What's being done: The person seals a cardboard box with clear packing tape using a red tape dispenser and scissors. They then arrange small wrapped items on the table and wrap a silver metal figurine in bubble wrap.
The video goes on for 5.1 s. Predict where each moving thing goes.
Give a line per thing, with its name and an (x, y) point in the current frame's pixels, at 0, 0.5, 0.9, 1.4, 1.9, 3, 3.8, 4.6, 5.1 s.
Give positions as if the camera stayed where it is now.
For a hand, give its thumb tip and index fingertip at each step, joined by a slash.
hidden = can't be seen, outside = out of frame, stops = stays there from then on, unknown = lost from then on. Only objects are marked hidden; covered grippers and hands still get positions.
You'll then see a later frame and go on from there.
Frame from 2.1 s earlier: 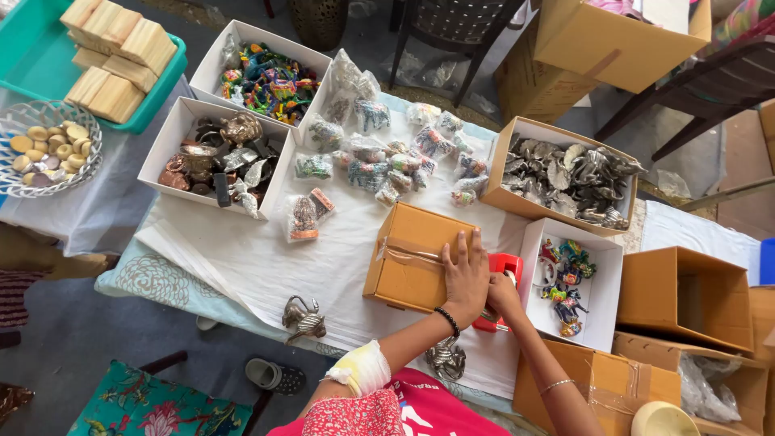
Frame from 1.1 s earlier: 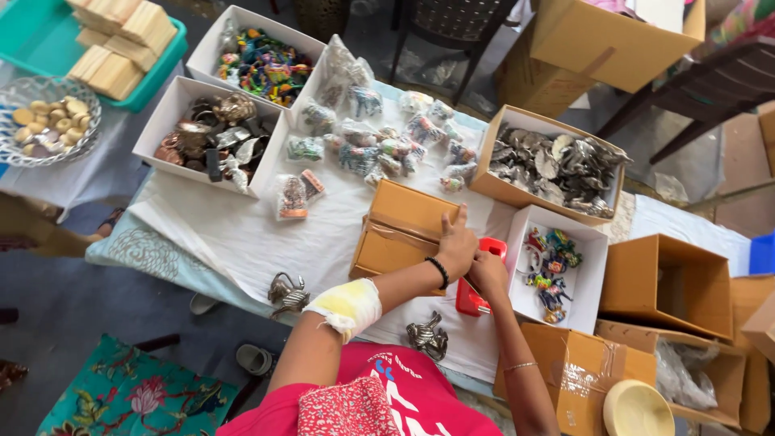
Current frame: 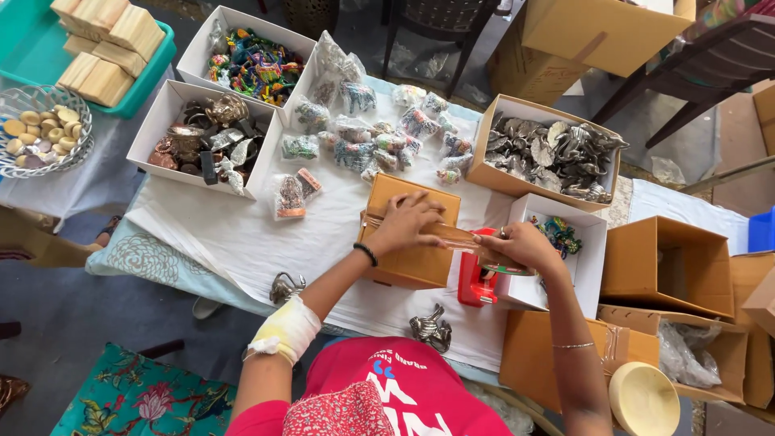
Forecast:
brown packing tape roll: (506, 257) (506, 256) (501, 249) (502, 251) (499, 249) (482, 252) (483, 263) (499, 287) (515, 319)
left hand: (442, 246)/(439, 223) (409, 227)/(403, 218) (400, 232)/(402, 209) (405, 233)/(405, 234) (388, 228)/(389, 231) (376, 233)/(375, 234) (378, 229)/(377, 234) (376, 237)/(394, 224) (410, 215)/(412, 211)
right hand: (479, 241)/(511, 258) (482, 233)/(507, 251) (486, 223)/(508, 245) (486, 225)/(502, 248) (482, 231)/(490, 242) (456, 237)/(472, 250) (458, 243)/(472, 257) (479, 269)/(480, 269) (505, 288)/(506, 284)

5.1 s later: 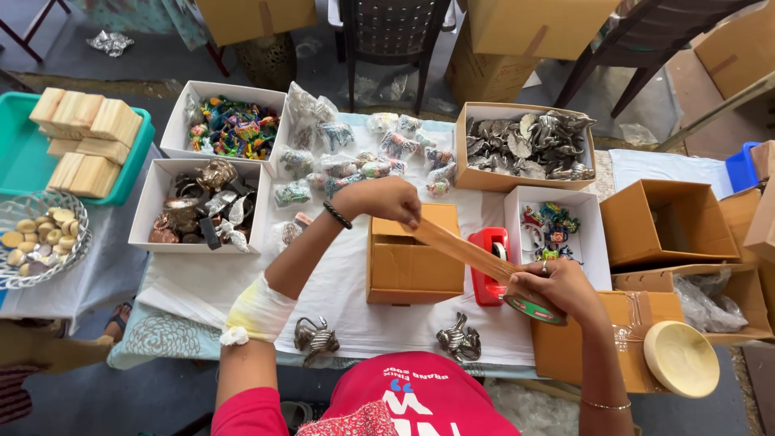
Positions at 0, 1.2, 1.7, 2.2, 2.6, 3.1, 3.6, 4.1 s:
brown packing tape roll: (535, 303) (421, 347) (410, 343) (411, 342) (415, 326) stops
left hand: (413, 227)/(414, 224) (413, 156)/(417, 153) (420, 160)/(424, 156) (421, 179)/(419, 178) (414, 195)/(411, 179) (415, 169)/(419, 186) (333, 244)/(332, 236) (249, 297)/(205, 328)
right hand: (518, 277)/(518, 273) (426, 319)/(423, 321) (417, 310)/(414, 317) (419, 308)/(416, 316) (415, 315)/(433, 304) (397, 218)/(418, 190) (412, 346)/(413, 324) (377, 333)/(375, 326)

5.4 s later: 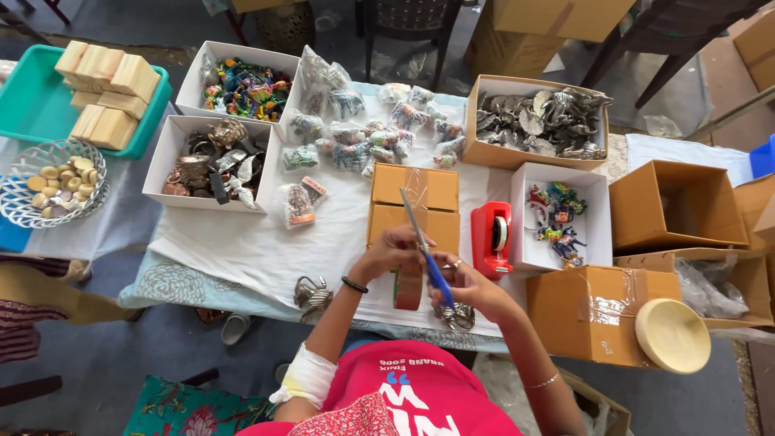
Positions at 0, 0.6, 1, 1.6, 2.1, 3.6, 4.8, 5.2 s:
brown packing tape roll: (408, 288) (409, 293) (406, 298) (388, 317) (397, 298) (323, 207) (339, 215) (320, 215)
blue-handled scissors: (427, 257) (480, 285) (455, 274) (473, 273) (491, 292) (491, 292) (494, 288) (487, 291)
left hand: (418, 254)/(425, 244) (410, 304)/(410, 304) (408, 313)/(408, 315) (382, 336)/(390, 326) (394, 323)/(398, 313) (339, 200)/(320, 204) (354, 206)/(343, 217) (330, 200)/(311, 209)
right hand: (437, 290)/(425, 258) (493, 311)/(481, 275) (463, 290)/(452, 268) (480, 291)/(474, 271) (421, 273)/(418, 268) (463, 235)/(461, 232) (505, 299)/(509, 288) (491, 312)/(504, 303)

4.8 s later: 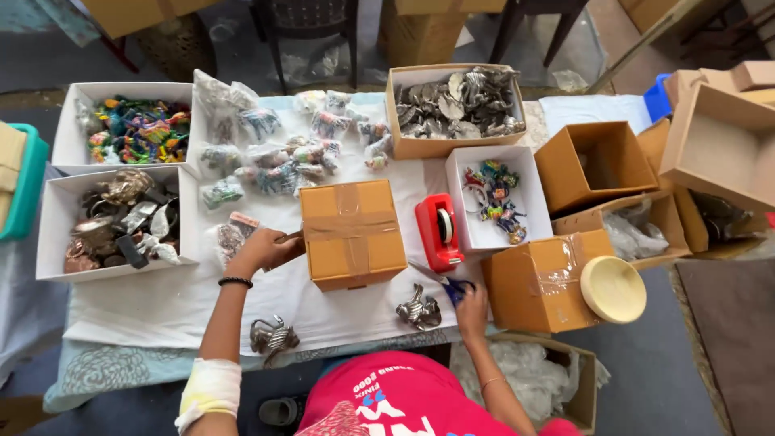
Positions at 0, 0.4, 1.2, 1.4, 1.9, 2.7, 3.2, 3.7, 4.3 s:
brown packing tape roll: (283, 249) (259, 256) (253, 245) (241, 254) (235, 289) (298, 275) (280, 265) (291, 279) (235, 280)
blue-handled scissors: (453, 288) (449, 288) (295, 270) (301, 312) (288, 178) (468, 296) (460, 291) stops
left hand: (295, 240)/(286, 253) (267, 240)/(249, 253) (266, 229)/(261, 240) (267, 239)/(249, 247) (238, 263)/(236, 276) (297, 277)/(300, 277) (295, 280)/(280, 264) (284, 279)/(292, 267) (227, 269)/(231, 267)
right hand: (466, 294)/(468, 283) (457, 307)/(468, 295) (295, 291)/(309, 298) (302, 319)/(311, 328) (286, 197)/(295, 196) (476, 307)/(480, 291) (390, 231)/(391, 212) (407, 262)/(404, 245) (476, 311)/(486, 290)

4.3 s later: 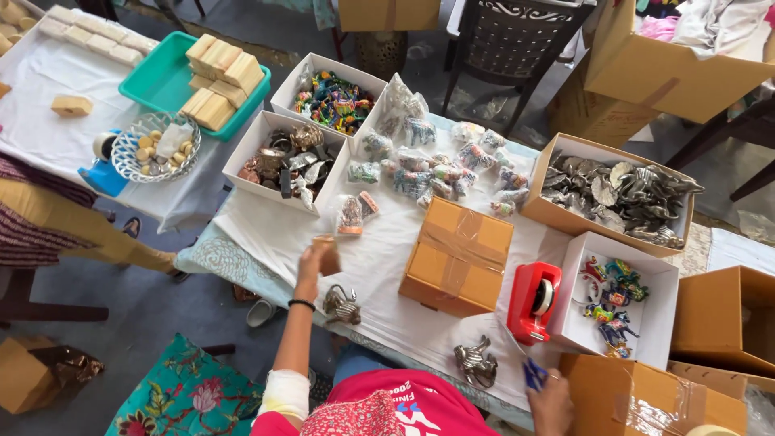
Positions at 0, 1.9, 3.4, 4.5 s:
small brown cardboard box: (458, 257) (451, 262) (454, 273) (445, 317)
brown packing tape roll: (327, 256) (382, 264) stops
blue-handled scissors: (527, 363) hidden (145, 152) (145, 152)
left hand: (325, 244)/(328, 244) (272, 182)/(260, 171) (286, 292)/(285, 273) (403, 248)/(422, 251)
right hand: (530, 392)/(549, 377) (494, 299)/(501, 297) (483, 313)/(476, 306) (477, 330)/(462, 320)

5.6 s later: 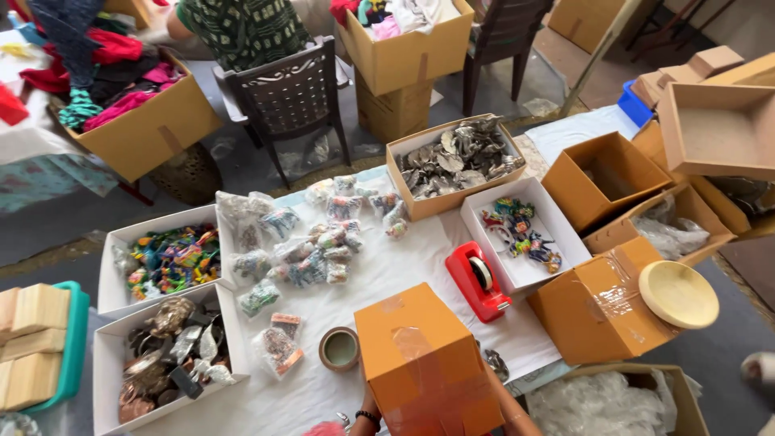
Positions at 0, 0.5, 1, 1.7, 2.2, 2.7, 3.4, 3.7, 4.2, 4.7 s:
small brown cardboard box: (426, 367) (354, 381) outside outside outside outside outside stops
left hand: (382, 356)/(395, 349) (362, 432)/(373, 414) unknown
right hand: (486, 373)/(477, 357) (386, 308)/(377, 312) (242, 416)/(240, 397) outside/(130, 412) (153, 392)/(158, 379) (144, 414)/(163, 374) (211, 387)/(210, 368) (341, 294)/(338, 291) (370, 285)/(369, 282) (368, 294)/(367, 289)

